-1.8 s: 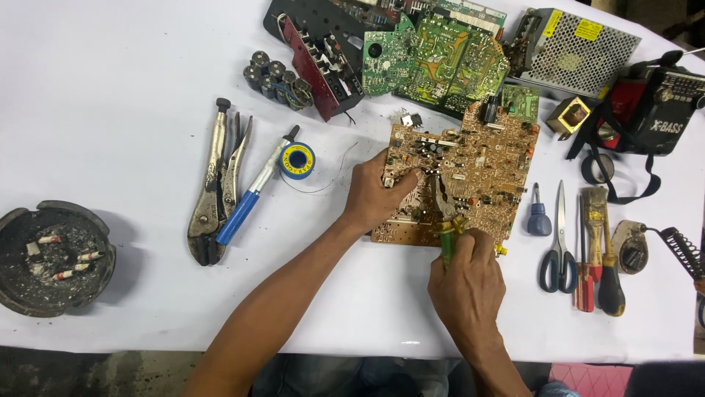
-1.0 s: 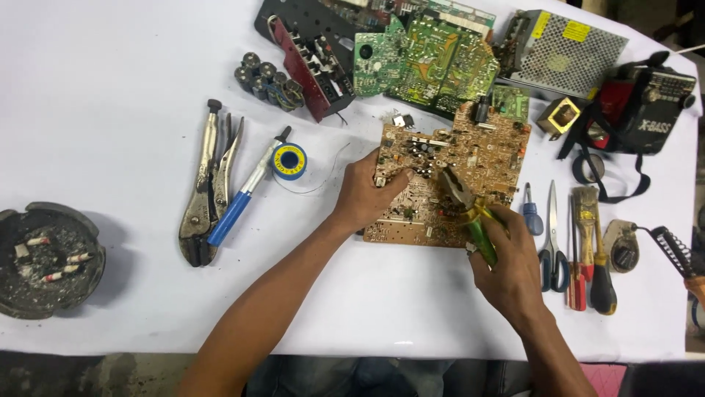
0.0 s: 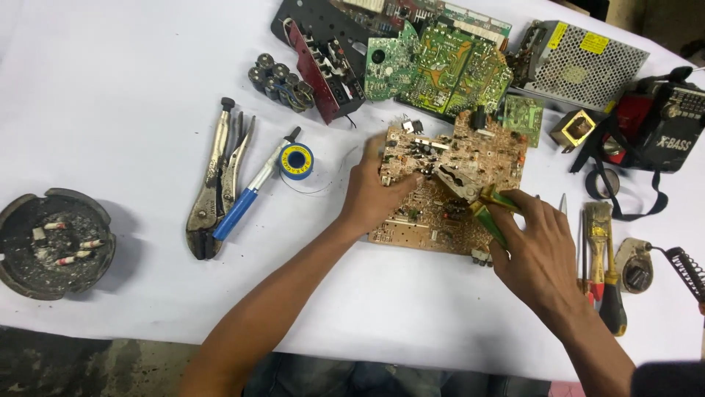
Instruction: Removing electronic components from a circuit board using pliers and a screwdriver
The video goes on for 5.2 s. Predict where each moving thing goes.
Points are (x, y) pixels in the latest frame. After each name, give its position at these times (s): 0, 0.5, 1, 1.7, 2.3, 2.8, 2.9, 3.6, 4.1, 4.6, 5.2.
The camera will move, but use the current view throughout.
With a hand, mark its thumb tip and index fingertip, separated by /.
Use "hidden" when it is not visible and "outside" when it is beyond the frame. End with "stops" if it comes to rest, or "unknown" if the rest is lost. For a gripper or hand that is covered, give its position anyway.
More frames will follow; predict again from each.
green-and-yellow handled pliers: (476, 201) (477, 204) (479, 208) (478, 206) (479, 211) (505, 209) (515, 201) (520, 187) (528, 196) (517, 207) (514, 209)
left hand: (419, 179)/(389, 134) (421, 175)/(393, 125) (424, 174)/(391, 132) (431, 179)/(398, 130) (434, 183)/(401, 130) (435, 180)/(397, 124) (437, 179)/(397, 122) (431, 182)/(398, 129) (431, 181)/(398, 126) (430, 184)/(410, 141) (431, 183)/(409, 141)
right hand: (497, 238)/(488, 202) (495, 242)/(489, 216) (498, 247)/(493, 222) (506, 249)/(494, 211) (491, 253)/(495, 221) (514, 250)/(509, 227) (520, 241)/(523, 214) (530, 218)/(533, 192) (531, 233)/(538, 201) (529, 230)/(533, 216) (534, 223)/(535, 230)

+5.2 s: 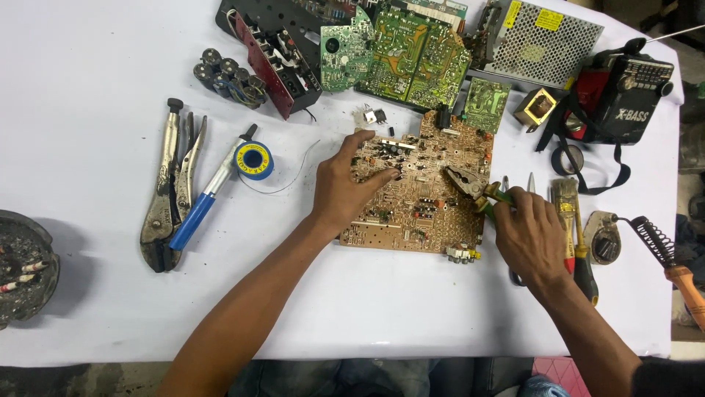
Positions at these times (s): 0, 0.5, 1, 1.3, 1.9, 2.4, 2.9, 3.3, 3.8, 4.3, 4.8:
green-and-yellow handled pliers: (484, 195) (464, 208) (466, 204) (481, 201) (489, 189) (487, 191) (496, 183) (494, 175) (489, 175) (492, 182) (483, 218)
large brown circuit board: (416, 187) (396, 203) (396, 201) (400, 196) (402, 196) (401, 195) (403, 197) (403, 196) (402, 195) stops
left hand: (396, 176)/(370, 134) (370, 183)/(349, 145) (369, 179)/(346, 141) (373, 179)/(347, 139) (373, 178)/(345, 141) (372, 177)/(345, 146) (373, 179)/(346, 145) (374, 177)/(346, 143) (372, 177)/(346, 144) (372, 177)/(346, 143) (377, 177)/(351, 138)
right hand: (503, 207)/(505, 214) (486, 220)/(485, 229) (493, 212)/(490, 222) (492, 226)/(493, 215) (504, 211)/(507, 205) (513, 207)/(510, 208) (512, 208)/(515, 194) (511, 201)/(514, 190) (517, 190)/(514, 189) (506, 210)/(505, 196) (471, 235)/(478, 229)

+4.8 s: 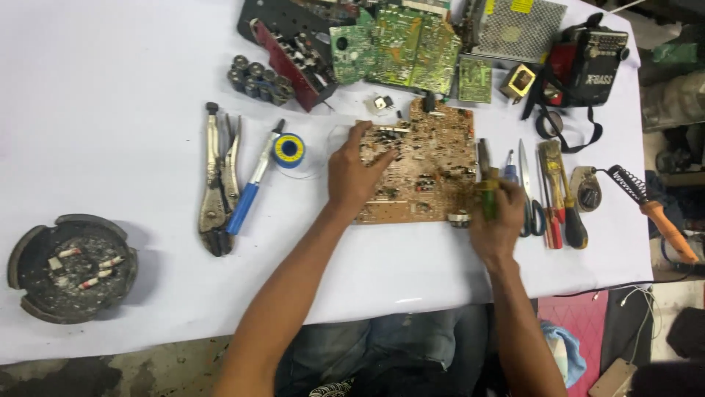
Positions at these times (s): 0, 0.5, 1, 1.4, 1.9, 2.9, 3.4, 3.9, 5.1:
green-and-yellow handled pliers: (488, 182) (497, 185) (493, 183) (499, 177) (506, 180) (487, 174) (487, 174) (487, 174) (495, 202)
large brown circuit board: (416, 165) (405, 156) (416, 146) (430, 161) (429, 169) (419, 171) (421, 169) (421, 167) (423, 161)
left hand: (398, 154)/(370, 122) (389, 142)/(367, 116) (393, 143)/(368, 114) (405, 153)/(376, 121) (398, 153)/(377, 121) stops
right hand: (479, 198)/(485, 192) (481, 196)/(496, 200) (482, 194)/(494, 194) (486, 191)/(500, 190) (494, 190)/(503, 189) (486, 374)/(463, 373) unknown

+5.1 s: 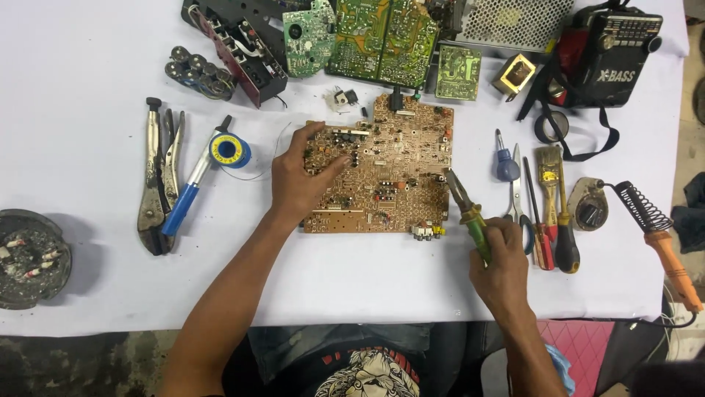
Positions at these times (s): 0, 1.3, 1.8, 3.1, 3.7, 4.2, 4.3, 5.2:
green-and-yellow handled pliers: (471, 215) (450, 176) (450, 175) (470, 168) (471, 175) (434, 180) (434, 182) (446, 165)
right hand: (481, 248)/(481, 239) (475, 193)/(471, 187) (470, 198)/(472, 194) (493, 192)/(494, 186) (489, 211)/(484, 191) (462, 205)/(456, 193) (463, 207)/(455, 194) (476, 194)/(465, 178)

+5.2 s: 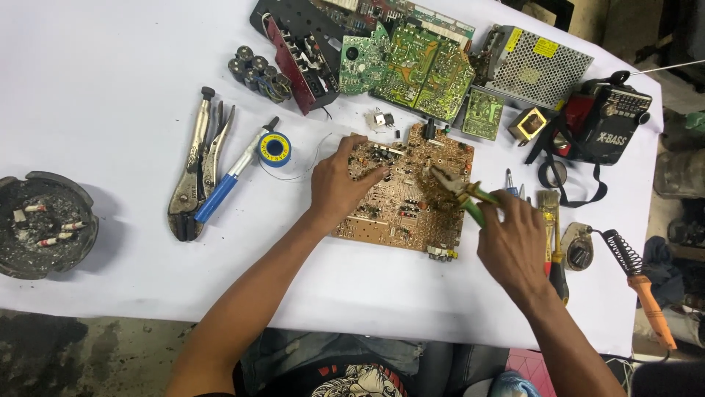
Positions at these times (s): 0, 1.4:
green-and-yellow handled pliers: (465, 194) (465, 175)
right hand: (490, 223)/(481, 208) (491, 189)/(492, 182)

